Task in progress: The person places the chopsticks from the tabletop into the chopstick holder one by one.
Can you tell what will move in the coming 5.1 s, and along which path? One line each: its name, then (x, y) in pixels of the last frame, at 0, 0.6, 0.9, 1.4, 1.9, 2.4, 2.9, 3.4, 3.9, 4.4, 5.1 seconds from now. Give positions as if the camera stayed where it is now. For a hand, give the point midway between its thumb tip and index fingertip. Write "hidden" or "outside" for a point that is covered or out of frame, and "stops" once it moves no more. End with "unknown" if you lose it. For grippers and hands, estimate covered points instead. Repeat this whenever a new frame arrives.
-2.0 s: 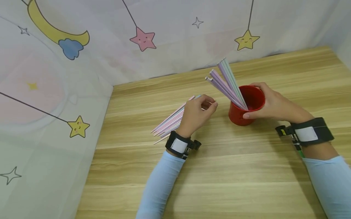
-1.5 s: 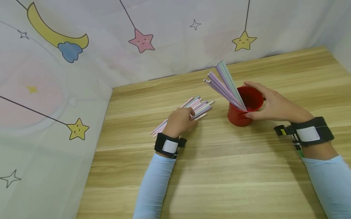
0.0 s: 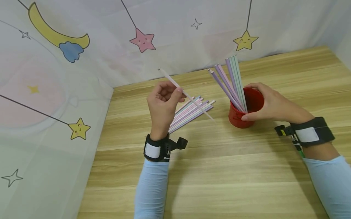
pale pink chopstick: (187, 95) (204, 88) (216, 90) (226, 93) (227, 91) (227, 91) (227, 91) (227, 91) (227, 91) (227, 91) hidden
purple chopstick: (189, 120) (189, 120) (189, 120) (189, 120) (189, 120) (189, 120) (198, 117) (205, 117) (201, 102) (198, 85) (225, 96)
left hand: (177, 87) (191, 84) (206, 84) (221, 96) (207, 98) (197, 111) (194, 117) (202, 117) (195, 95) (189, 83) (220, 95)

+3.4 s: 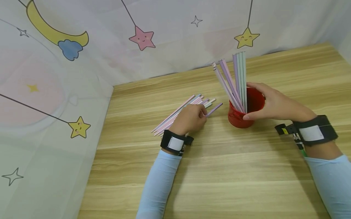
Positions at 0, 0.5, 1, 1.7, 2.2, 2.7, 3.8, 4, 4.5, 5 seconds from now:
purple chopstick: (205, 116) (201, 101) (198, 83) (225, 94) stops
mint green chopstick: hidden hidden (185, 119) (185, 119) (185, 119) (185, 119) (192, 113) (193, 108) (180, 87) (191, 85)
left hand: (202, 115) (195, 94) (189, 81) (220, 93) (214, 98) (190, 110) (186, 116) (188, 110) (176, 85) (186, 85)

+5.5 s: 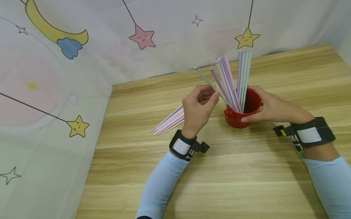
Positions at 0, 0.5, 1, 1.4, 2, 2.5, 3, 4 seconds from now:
mint green chopstick: (216, 90) (225, 92) (225, 89) stops
pale pink chopstick: (181, 122) (181, 122) (181, 122) (196, 113) (197, 119) (197, 107) (179, 85) (210, 86)
left hand: (213, 91) (222, 102) (197, 102) (191, 111) (191, 121) (193, 108) (176, 85) (209, 88)

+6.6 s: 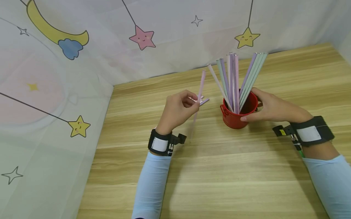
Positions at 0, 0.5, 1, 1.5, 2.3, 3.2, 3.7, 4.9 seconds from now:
pink chopstick: (197, 107) (187, 83) (209, 89) (220, 91) stops
purple chopstick: (202, 103) (202, 103) (202, 103) (202, 103) (202, 103) (191, 114) (197, 111) (188, 83)
left hand: (195, 102) (183, 84) (205, 90) (217, 96) (195, 101) (187, 115) (194, 111) (186, 84)

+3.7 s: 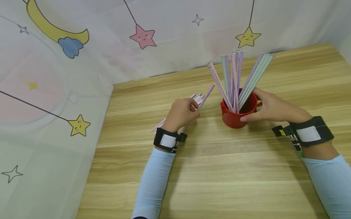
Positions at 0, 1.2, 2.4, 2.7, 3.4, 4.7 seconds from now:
purple chopstick: (198, 110) (190, 82) (221, 88) stops
pale pink chopstick: hidden (188, 110) (188, 110) (188, 110) (189, 110) (187, 91)
left hand: (194, 110) (187, 83) (210, 94) (193, 93) (185, 110) (174, 80)

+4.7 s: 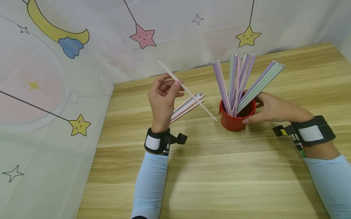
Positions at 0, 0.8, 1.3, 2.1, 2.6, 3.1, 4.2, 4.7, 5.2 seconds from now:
pale pink chopstick: (187, 91) (205, 89) (219, 92) stops
pink chopstick: (182, 114) (182, 114) (182, 114) (192, 107) (194, 111) (193, 108) (201, 86) (216, 90) (216, 90)
left hand: (175, 80) (194, 82) (214, 92) (189, 108) (190, 110) (190, 95) (191, 82) (210, 88) (202, 89)

